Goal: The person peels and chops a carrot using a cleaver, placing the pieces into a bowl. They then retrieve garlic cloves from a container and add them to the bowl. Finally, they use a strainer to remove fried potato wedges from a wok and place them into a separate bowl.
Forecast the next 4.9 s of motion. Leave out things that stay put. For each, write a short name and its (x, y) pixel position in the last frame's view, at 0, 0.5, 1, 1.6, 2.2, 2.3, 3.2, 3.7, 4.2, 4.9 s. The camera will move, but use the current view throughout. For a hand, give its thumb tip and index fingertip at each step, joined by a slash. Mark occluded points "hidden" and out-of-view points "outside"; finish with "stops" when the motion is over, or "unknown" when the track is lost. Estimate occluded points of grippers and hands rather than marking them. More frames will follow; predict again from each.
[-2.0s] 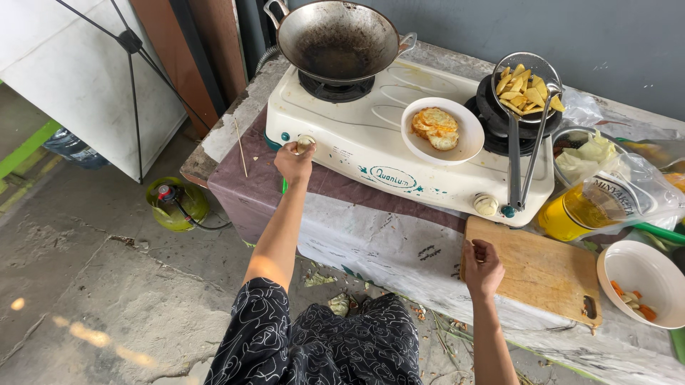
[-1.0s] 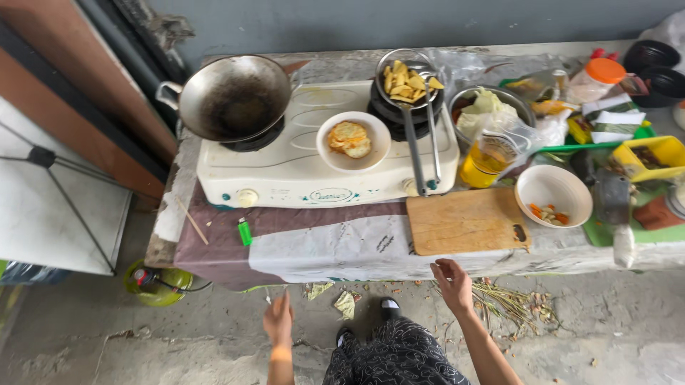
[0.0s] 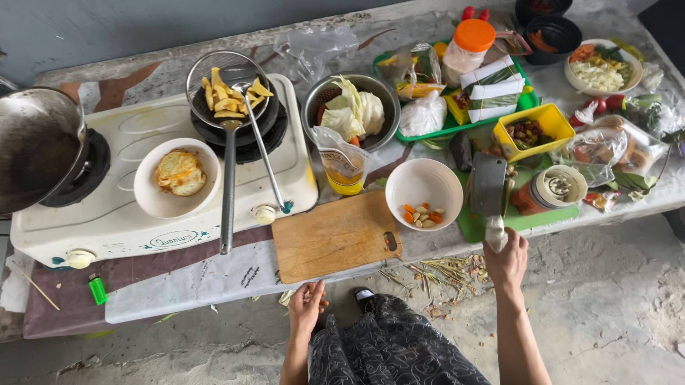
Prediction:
steel cleaver with pale handle: (489, 196) (492, 194) (483, 260) (478, 277) (424, 277) (414, 280) (384, 289) (385, 291) (382, 289) (389, 280)
left hand: (321, 283)/(320, 292) (362, 241)/(362, 233) (370, 187)/(370, 175) (369, 191)/(367, 183) (358, 267)/(354, 264) (355, 280)/(354, 277) (361, 305)/(366, 301) (354, 305)/(359, 305) (356, 302)/(362, 300) (362, 295)/(366, 297)
right hand: (484, 243)/(509, 228) (488, 232)/(500, 221) (470, 301)/(475, 295) (464, 317)/(470, 311) (420, 311)/(418, 304) (411, 314)/(409, 306) (386, 331)/(384, 323) (386, 332)/(387, 325) (386, 330)/(386, 324) (390, 322)/(391, 314)

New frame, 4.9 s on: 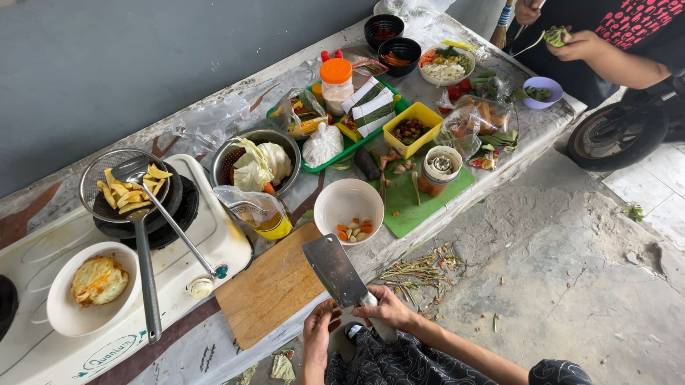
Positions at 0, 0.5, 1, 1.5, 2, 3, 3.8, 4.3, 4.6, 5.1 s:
steel cleaver with pale handle: (338, 276) (340, 276) (340, 275) (340, 274) (340, 272) (342, 274) (401, 247) (399, 250) stops
left hand: (329, 305)/(336, 306) (330, 304)/(336, 304) (329, 303)/(335, 303) (328, 302)/(334, 303) (328, 301)/(334, 300) (328, 301)/(335, 301) (354, 276)/(341, 246) (355, 280)/(340, 248) (355, 280)/(339, 248) (355, 280)/(333, 248)
right hand: (356, 314)/(355, 307) (357, 313)/(355, 307) (357, 312)/(355, 307) (356, 312)/(355, 306) (355, 311)/(355, 305) (357, 311)/(356, 306) (392, 277)/(394, 273) (391, 280)/(394, 278) stops

